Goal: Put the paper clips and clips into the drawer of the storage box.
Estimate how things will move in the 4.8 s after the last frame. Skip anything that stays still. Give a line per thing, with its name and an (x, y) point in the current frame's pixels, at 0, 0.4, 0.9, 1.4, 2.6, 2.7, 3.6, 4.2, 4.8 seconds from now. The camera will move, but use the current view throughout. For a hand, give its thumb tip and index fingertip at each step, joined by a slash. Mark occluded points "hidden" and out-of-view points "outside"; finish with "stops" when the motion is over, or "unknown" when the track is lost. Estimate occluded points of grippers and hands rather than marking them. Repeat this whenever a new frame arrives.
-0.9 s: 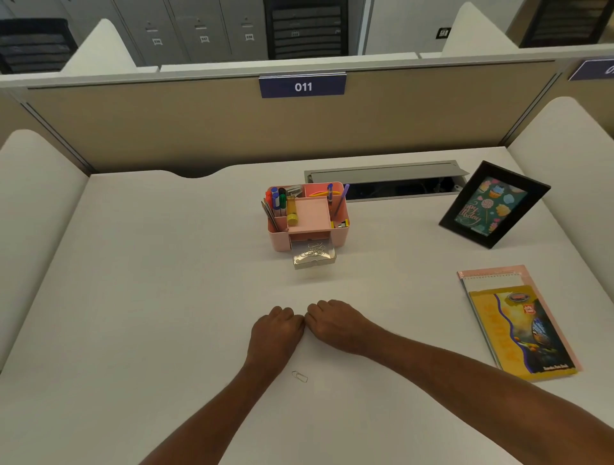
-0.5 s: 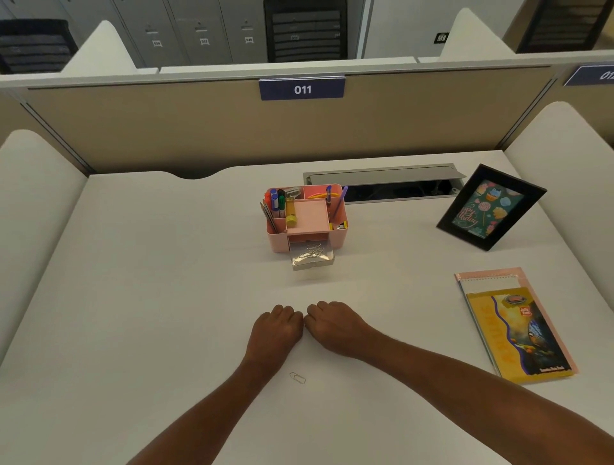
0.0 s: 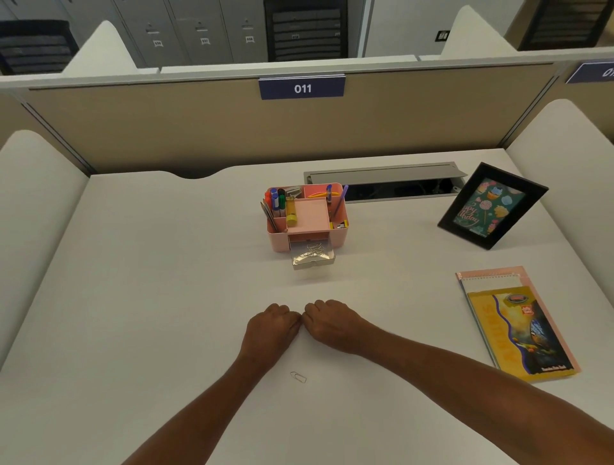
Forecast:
metal paper clip: hidden (308, 316) (322, 246) hidden hidden hidden hidden hidden hidden
metal paper clip: (298, 377) (298, 377) (298, 377) (298, 377) (338, 321) (337, 322) (334, 324) (331, 286) (307, 253)
metal paper clip: hidden hidden (265, 357) hidden hidden hidden (320, 302) (325, 306) (326, 305)
left hand: (296, 320)/(292, 327) (298, 312)/(299, 313) (278, 290)/(282, 290) (264, 328)/(264, 308) (342, 319)/(313, 292) (335, 321)/(312, 294) (313, 306)/(310, 312) (312, 311)/(310, 318) (315, 305)/(313, 310)
right hand: (324, 313)/(322, 323) (315, 309)/(317, 312) (327, 241)/(325, 245) (327, 243)/(327, 247) (343, 303)/(342, 305) (343, 311)/(343, 311) (359, 342)/(355, 340) (338, 285)/(339, 290) (311, 249)/(315, 245)

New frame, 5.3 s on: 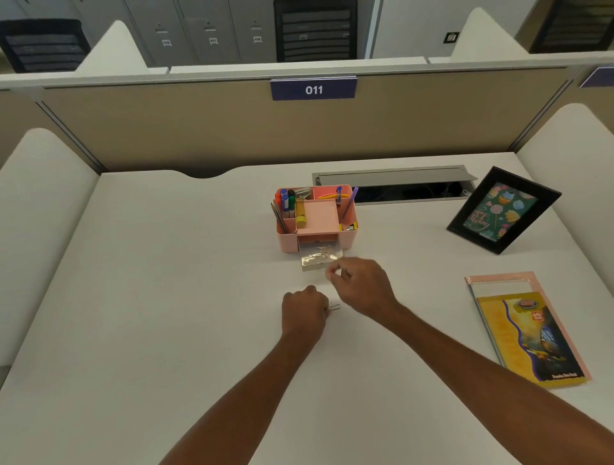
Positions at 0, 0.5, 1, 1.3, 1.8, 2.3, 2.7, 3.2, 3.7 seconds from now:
clear plastic drawer: (320, 256) (320, 256) (320, 256) (320, 256) (320, 256) (320, 256) (320, 256) (317, 246) (317, 242)
metal paper clip: (334, 307) (331, 309) (333, 308) (313, 291) hidden hidden hidden hidden hidden
left hand: (326, 303)/(320, 305) (327, 302)/(321, 304) (324, 304)/(323, 306) (315, 288)/(316, 290) (316, 246)/(314, 245) (318, 243)/(313, 245) (340, 282)/(330, 266) (326, 269)/(317, 248) (318, 263)/(309, 240)
right hand: (332, 271)/(331, 273) (359, 322)/(356, 321) (344, 304)/(346, 306) (345, 316)/(351, 302) (342, 330)/(350, 300) (342, 330)/(350, 300) (340, 332)/(351, 301) (334, 303)/(332, 266) (323, 278)/(328, 239)

